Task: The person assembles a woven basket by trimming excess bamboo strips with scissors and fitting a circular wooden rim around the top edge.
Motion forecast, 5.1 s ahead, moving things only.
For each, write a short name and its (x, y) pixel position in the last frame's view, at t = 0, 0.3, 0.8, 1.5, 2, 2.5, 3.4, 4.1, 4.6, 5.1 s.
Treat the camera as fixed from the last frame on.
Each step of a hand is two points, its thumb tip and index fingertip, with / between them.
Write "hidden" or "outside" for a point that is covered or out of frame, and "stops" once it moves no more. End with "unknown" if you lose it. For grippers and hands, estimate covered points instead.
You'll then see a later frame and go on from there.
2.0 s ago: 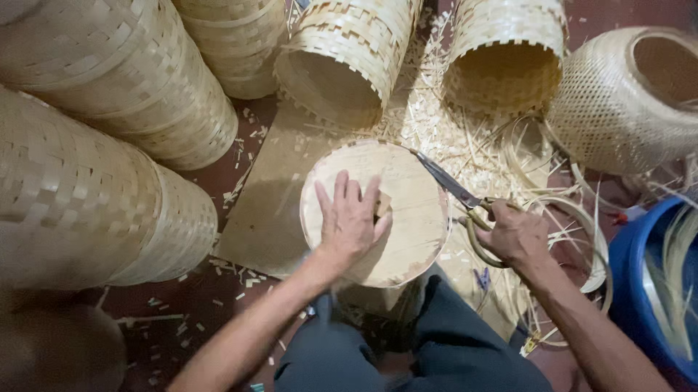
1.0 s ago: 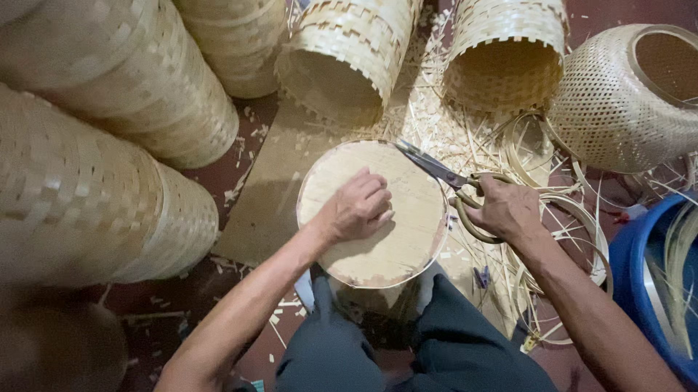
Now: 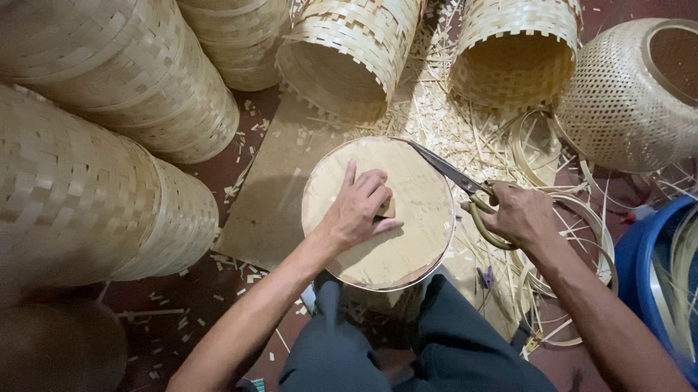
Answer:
large scissors with olive handles: (471, 189) (461, 178) (499, 181) (515, 271) stops
round wooden basket mold with knob: (377, 213) (381, 219) (384, 221) (283, 190) (166, 323) (206, 332) (377, 224) stops
woven bamboo basket: (377, 297) (380, 303) (379, 306) (379, 306) (385, 221) (403, 242) (412, 225) (423, 222) stops
left hand: (397, 226)/(386, 197) (398, 233)/(392, 205) (400, 237)/(390, 211) (219, 155)/(199, 150) (163, 298)/(140, 299) (212, 282)/(184, 254) (378, 200)/(385, 187) (396, 189)/(407, 182) (415, 214)/(427, 195) (410, 207)/(416, 190)
right hand: (463, 212)/(496, 209) (459, 198)/(491, 193) (484, 191)/(509, 200) (489, 275)/(507, 264) (408, 286)/(398, 259) (422, 248)/(423, 244) (438, 208)/(434, 207) (449, 211)/(443, 207) (450, 210)/(440, 199) (454, 209)/(443, 195)

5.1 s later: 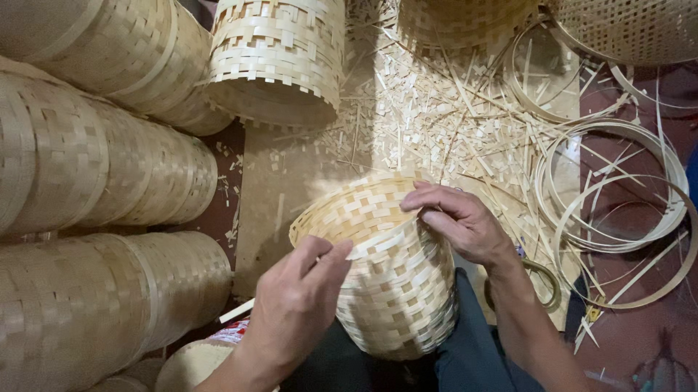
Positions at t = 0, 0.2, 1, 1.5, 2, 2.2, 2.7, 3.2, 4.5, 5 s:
woven bamboo basket: (382, 264) (384, 263) (387, 265) (389, 266) (402, 266) (400, 267) (410, 262) (406, 268) (410, 266) (411, 264)
left hand: (346, 267)/(347, 245) (345, 271)/(346, 252) (338, 284)/(345, 265) (288, 254)/(307, 236) (352, 218)/(358, 210) (347, 212)/(356, 203) (360, 222)/(369, 216) (353, 230)/(363, 222) (386, 237)/(386, 246) (389, 227)/(382, 245)
right hand: (429, 216)/(408, 207) (427, 215)/(405, 205) (422, 209)/(407, 195) (422, 218)/(404, 204) (415, 216)/(407, 212) (418, 219)/(408, 212) (414, 219)/(413, 222) (411, 224)/(416, 225) (410, 222)/(407, 221) (409, 226)/(407, 221)

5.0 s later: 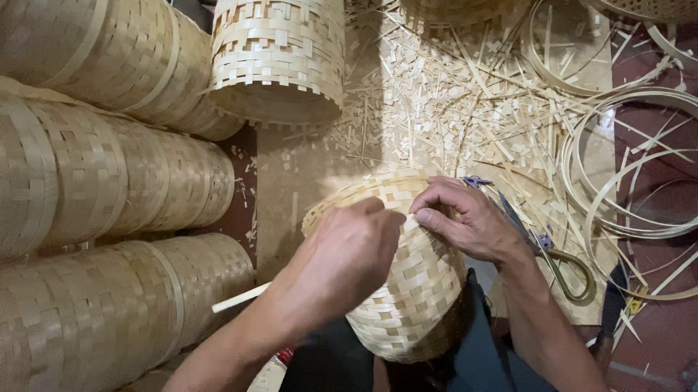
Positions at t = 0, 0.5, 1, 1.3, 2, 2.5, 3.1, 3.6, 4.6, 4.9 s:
woven bamboo basket: (399, 267) (400, 266) (394, 270) (385, 269) (374, 279) (361, 275) (360, 269) (368, 264) stops
left hand: (386, 224)/(382, 242) (367, 236)/(387, 234) (354, 241)/(374, 228) (353, 221)/(364, 218) (340, 257)/(353, 236) (324, 232)/(329, 224) (321, 249)/(336, 237) (316, 251)/(321, 243) (318, 243)/(323, 235) (340, 244)/(343, 232)
right hand: (416, 218)/(415, 212) (418, 221)/(417, 217) (397, 228)/(402, 226) (399, 229)/(409, 228) (375, 244)/(372, 230) (378, 240)/(385, 233) (396, 223)/(390, 216) (394, 232)/(398, 229) (405, 227)/(410, 230) (407, 217)/(408, 215)

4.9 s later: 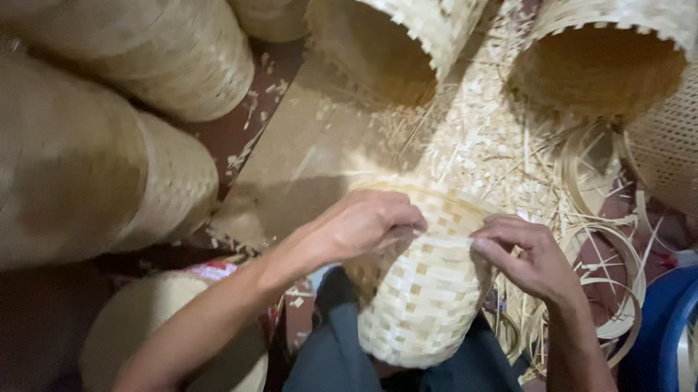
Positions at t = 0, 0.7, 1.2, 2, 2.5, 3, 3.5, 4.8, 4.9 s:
left hand: (415, 238)/(425, 228) (409, 238)/(415, 228) (408, 223)/(419, 219) (410, 220)/(427, 221) (405, 229)/(421, 227) (414, 237)/(418, 227) (430, 254)/(430, 235) (387, 225)/(393, 217) (385, 224)/(392, 213)
right hand: (477, 245)/(469, 243) (460, 251)/(453, 249) (460, 251)/(455, 249) (462, 255)/(455, 254) (462, 257)/(456, 249) (452, 255)/(451, 243) (446, 239)/(459, 247) (455, 245)/(461, 248) (456, 243)/(461, 244)

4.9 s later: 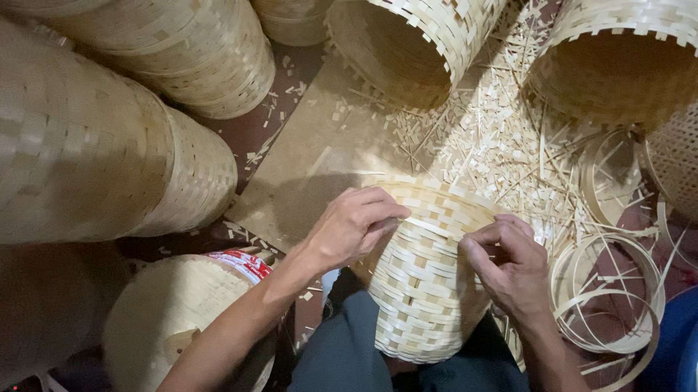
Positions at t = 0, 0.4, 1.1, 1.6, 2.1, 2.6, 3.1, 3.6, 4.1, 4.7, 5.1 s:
left hand: (397, 224)/(404, 213) (400, 228)/(407, 193) (404, 236)/(404, 207) (401, 233)/(403, 212) (399, 228)/(395, 213) (400, 216)/(396, 218) (394, 226)/(395, 214) (393, 228)/(394, 214) (395, 230)/(396, 205) (425, 243)/(430, 206) (441, 245)/(446, 231)
right hand: (466, 246)/(471, 247) (444, 241)/(448, 232) (442, 244)/(440, 230) (449, 241)/(438, 227) (445, 240)/(435, 225) (440, 243)/(433, 226) (438, 245)/(434, 225) (439, 247)/(432, 227) (435, 251)/(429, 229) (492, 254)/(483, 237) (493, 266)/(494, 228)

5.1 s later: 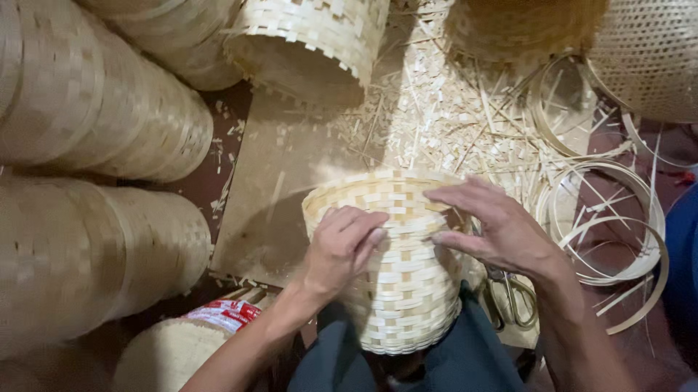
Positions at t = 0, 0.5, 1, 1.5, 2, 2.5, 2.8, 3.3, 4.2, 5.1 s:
woven bamboo basket: (395, 259) (391, 204) (372, 198) (367, 197) (381, 222) (381, 222) (381, 222) (381, 222) (377, 204) (382, 210)
circular bamboo rim hoop: (609, 275) (609, 275) (609, 275) (609, 275) (609, 275) (641, 309) outside (397, 234) (378, 204) (381, 212)
left hand: (385, 234)/(385, 219) (358, 250)/(356, 240) (298, 234)/(260, 195) (296, 192)/(258, 167) (294, 194)/(286, 166) (228, 187)/(195, 150) (199, 197)/(184, 161) (300, 217)/(292, 180) (294, 176)/(291, 156) (319, 137)/(320, 101)
right hand: (440, 238)/(431, 201) (434, 252)/(434, 236) (443, 214)/(458, 186) (450, 172)/(445, 171) (497, 230)/(501, 214) (542, 322)/(545, 323) (538, 258)/(536, 265) (501, 196)/(495, 200) (463, 160)/(462, 144) (380, 116)/(388, 119)

